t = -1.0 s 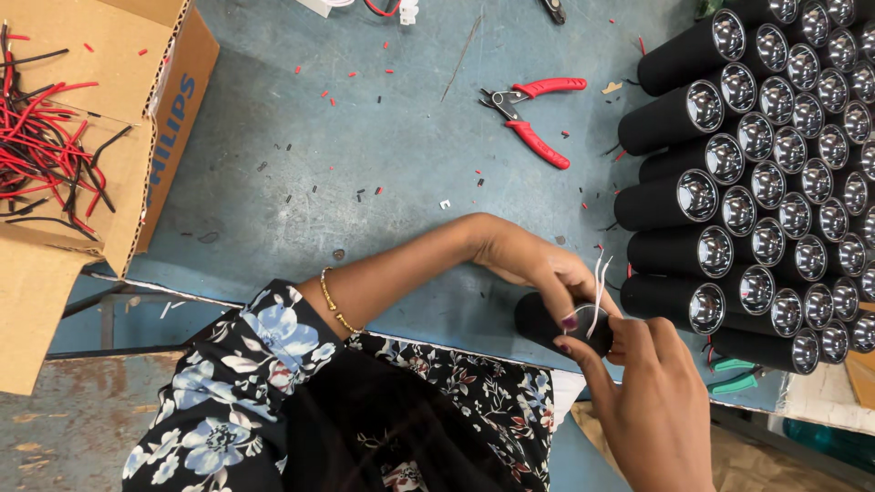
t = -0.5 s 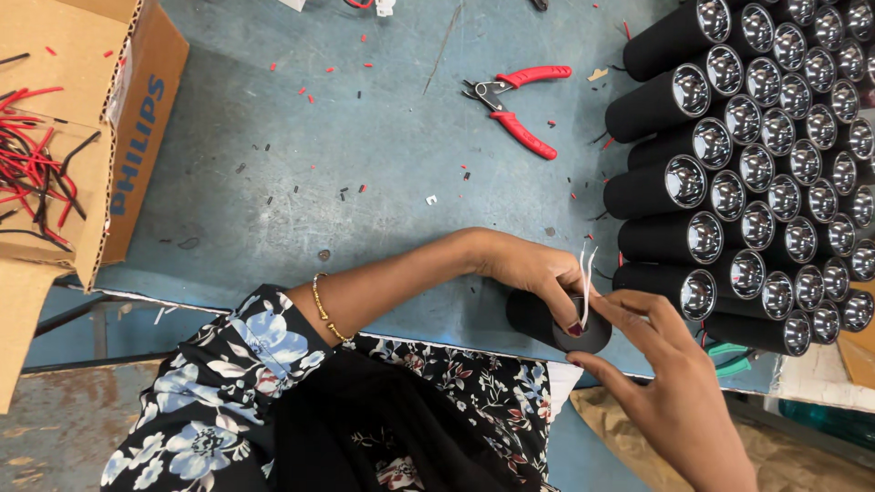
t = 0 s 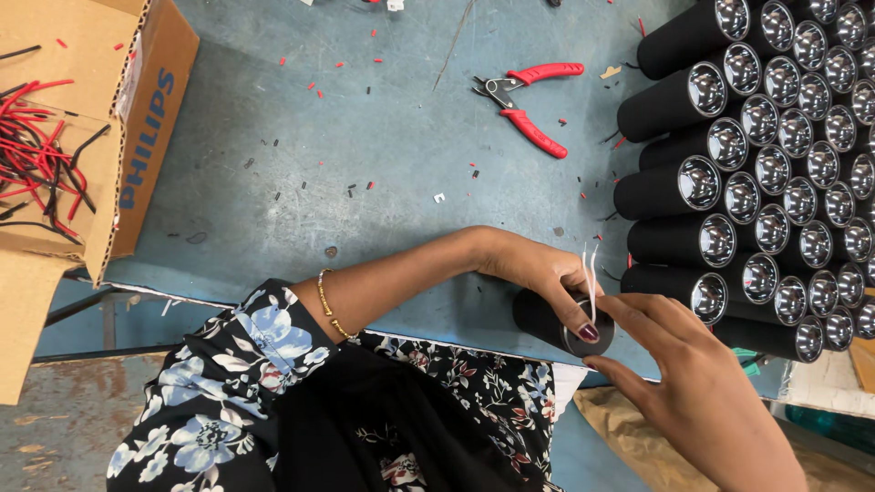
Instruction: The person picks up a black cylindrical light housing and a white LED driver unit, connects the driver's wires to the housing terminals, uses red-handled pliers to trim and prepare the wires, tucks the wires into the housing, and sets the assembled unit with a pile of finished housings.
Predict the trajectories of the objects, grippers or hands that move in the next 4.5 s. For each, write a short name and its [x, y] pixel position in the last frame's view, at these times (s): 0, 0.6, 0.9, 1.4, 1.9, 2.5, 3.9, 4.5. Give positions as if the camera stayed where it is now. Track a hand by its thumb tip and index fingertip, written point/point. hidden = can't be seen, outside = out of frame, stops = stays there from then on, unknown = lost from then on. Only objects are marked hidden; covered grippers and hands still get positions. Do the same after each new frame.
left hand: [585, 339]/[581, 343] [591, 342]/[600, 345] [592, 338]/[589, 344] [590, 338]/[598, 343] [567, 351]/[591, 343] [551, 351]/[603, 334] [584, 337]/[597, 346] [540, 359]/[597, 331]
right hand: [591, 365]/[598, 297] [590, 359]/[605, 305] [572, 351]/[615, 333] [589, 364]/[609, 295] [598, 364]/[605, 299] [599, 364]/[609, 305] [582, 371]/[612, 313] [593, 375]/[609, 309]

